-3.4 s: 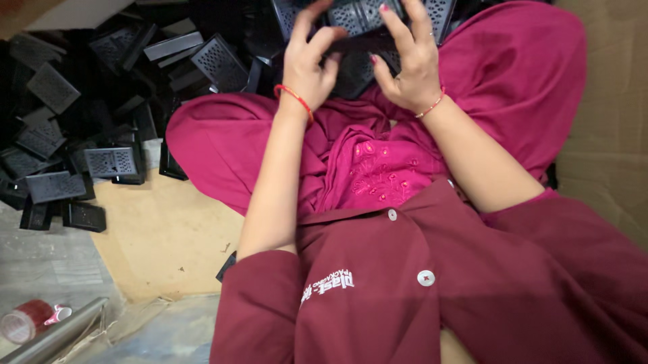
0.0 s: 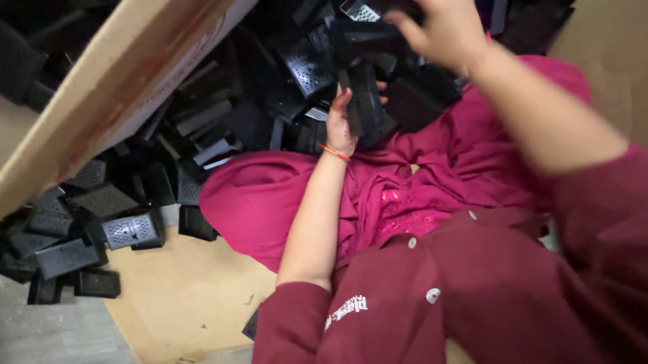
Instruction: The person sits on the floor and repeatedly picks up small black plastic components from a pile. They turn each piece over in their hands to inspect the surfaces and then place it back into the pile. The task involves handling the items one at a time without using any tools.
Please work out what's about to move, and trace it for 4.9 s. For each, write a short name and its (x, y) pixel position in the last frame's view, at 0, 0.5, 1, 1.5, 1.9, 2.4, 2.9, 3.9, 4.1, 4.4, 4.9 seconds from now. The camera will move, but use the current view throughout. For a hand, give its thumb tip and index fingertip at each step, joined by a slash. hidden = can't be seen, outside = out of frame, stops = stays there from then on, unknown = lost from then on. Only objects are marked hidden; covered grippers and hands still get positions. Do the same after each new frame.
black perforated plastic case: (364, 103) (414, 127) (434, 135) (429, 140) (426, 142) (424, 149) (422, 154) (387, 140) (386, 141) (387, 146) (378, 141)
left hand: (346, 89)/(357, 60) (413, 145)/(388, 79) (441, 168)/(411, 99) (438, 174)/(409, 103) (432, 171)/(405, 103) (431, 181)/(403, 112) (424, 186)/(400, 120) (386, 159)/(367, 118) (385, 157)/(366, 119) (389, 159)/(367, 123) (364, 142)/(358, 111)
right hand: (396, 20)/outside (419, 149)/(431, 92) (454, 167)/(451, 125) (453, 172)/(448, 138) (452, 172)/(445, 136) (451, 177)/(444, 149) (446, 182)/(441, 156) (405, 156)/(392, 131) (408, 154)/(392, 129) (409, 161)/(389, 137) (403, 166)/(408, 139)

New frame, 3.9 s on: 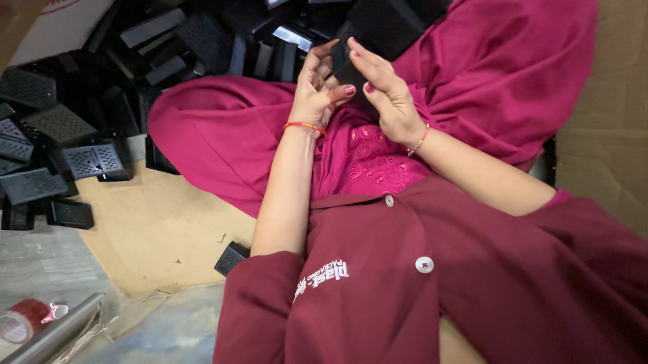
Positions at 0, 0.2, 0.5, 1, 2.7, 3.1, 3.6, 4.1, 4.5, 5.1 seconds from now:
black perforated plastic case: hidden hidden hidden hidden hidden (351, 27) (394, 70) (377, 60) (393, 65) (398, 66)
black plastic case half: hidden hidden hidden hidden hidden (427, 17) (403, 68) (409, 66) (403, 71) (404, 66)
left hand: (350, 92)/(335, 45) (352, 92)/(335, 48) (356, 95)/(337, 53) (326, 70)/(326, 37) outside (330, 43)/(327, 5) (400, 108)/(358, 30) (397, 91)/(349, 29) (402, 92)/(363, 32) (407, 86)/(372, 31)
right hand: (367, 86)/(352, 54) (371, 86)/(355, 54) (371, 93)/(352, 65) (363, 97)/(365, 62) outside (413, 40)/(422, 13) (417, 95)/(406, 34) (418, 95)/(422, 39) (418, 95)/(412, 48) (426, 88)/(416, 43)

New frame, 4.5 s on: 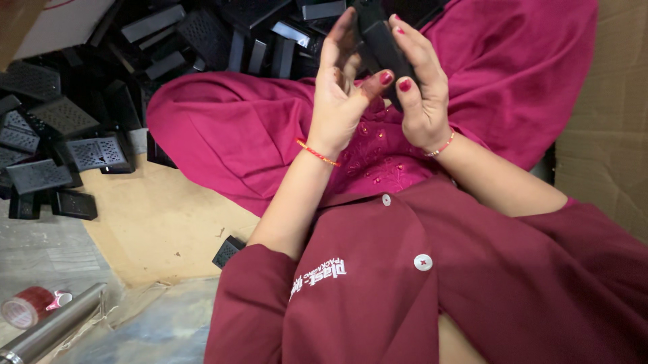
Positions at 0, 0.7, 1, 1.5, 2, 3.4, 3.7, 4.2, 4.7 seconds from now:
black perforated plastic case: (379, 49) (386, 51) (392, 54) (383, 86) (395, 66) hidden hidden hidden hidden
black plastic case half: (389, 55) (391, 51) (395, 54) (384, 82) (395, 60) hidden hidden hidden hidden
left hand: (388, 77)/(349, 15) (395, 71)/(361, 15) (396, 69)/(369, 26) (369, 57)/(352, 58) (382, 71)/(368, 62) outside outside outside unknown
right hand: (403, 79)/(398, 31) (413, 73)/(403, 26) (411, 70)/(406, 32) (389, 93)/(386, 72) (438, 49)/(419, 52) (407, 39)/(382, 50) (380, 46)/(374, 51) (319, 36)/outside outside

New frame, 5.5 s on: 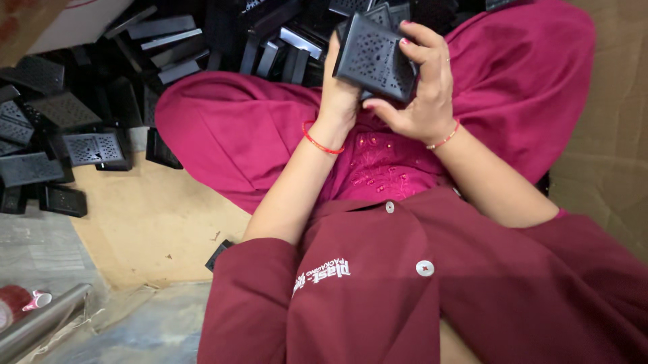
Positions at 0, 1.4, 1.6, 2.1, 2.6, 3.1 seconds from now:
black perforated plastic case: (376, 59) (382, 68) (380, 64) (372, 60) (367, 56) (398, 2)
left hand: (365, 46)/(359, 20) (369, 85)/(354, 45) (378, 84)/(358, 27) (371, 80)/(353, 34) (372, 77)/(350, 29) outside
right hand: (369, 100)/(408, 47) (389, 86)/(403, 41) (387, 93)/(394, 51) (384, 82)/(383, 48) (379, 76)/(377, 41) (379, 6)/outside

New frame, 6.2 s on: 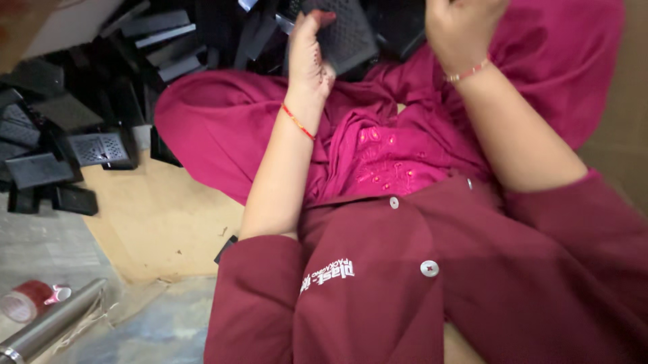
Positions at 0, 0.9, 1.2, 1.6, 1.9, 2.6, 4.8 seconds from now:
black perforated plastic case: (344, 35) (337, 12) (338, 17) (375, 25) (375, 25) (372, 37) hidden
black plastic case half: hidden (339, 76) (384, 36) (379, 27) (382, 24) (374, 37) hidden
left hand: (319, 16)/(326, 6) (322, 15)/(340, 0) (347, 27)/outside (383, 54)/outside (382, 50)/outside (375, 46)/(342, 0) unknown

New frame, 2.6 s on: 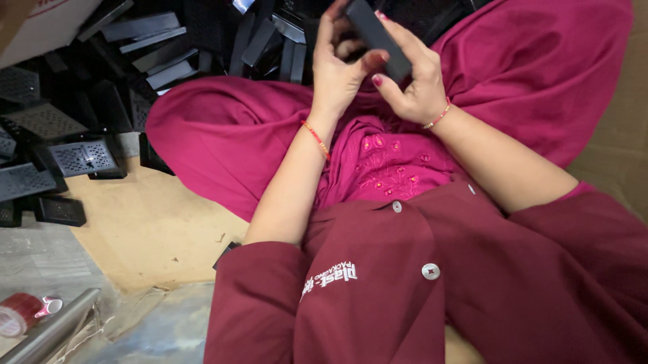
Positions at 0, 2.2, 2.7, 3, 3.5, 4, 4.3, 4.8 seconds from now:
black perforated plastic case: hidden hidden hidden hidden (320, 23) (363, 65) (347, 64) (364, 48)
black plastic case half: hidden hidden hidden hidden (419, 20) (393, 31) (364, 33) (384, 49)
right hand: (380, 74)/(389, 23) (405, 41)/(400, 18) (412, 25)/outside (430, 16)/outside outside (390, 45)/(402, 5) (360, 84)/(352, 39) (393, 64)/(397, 19)

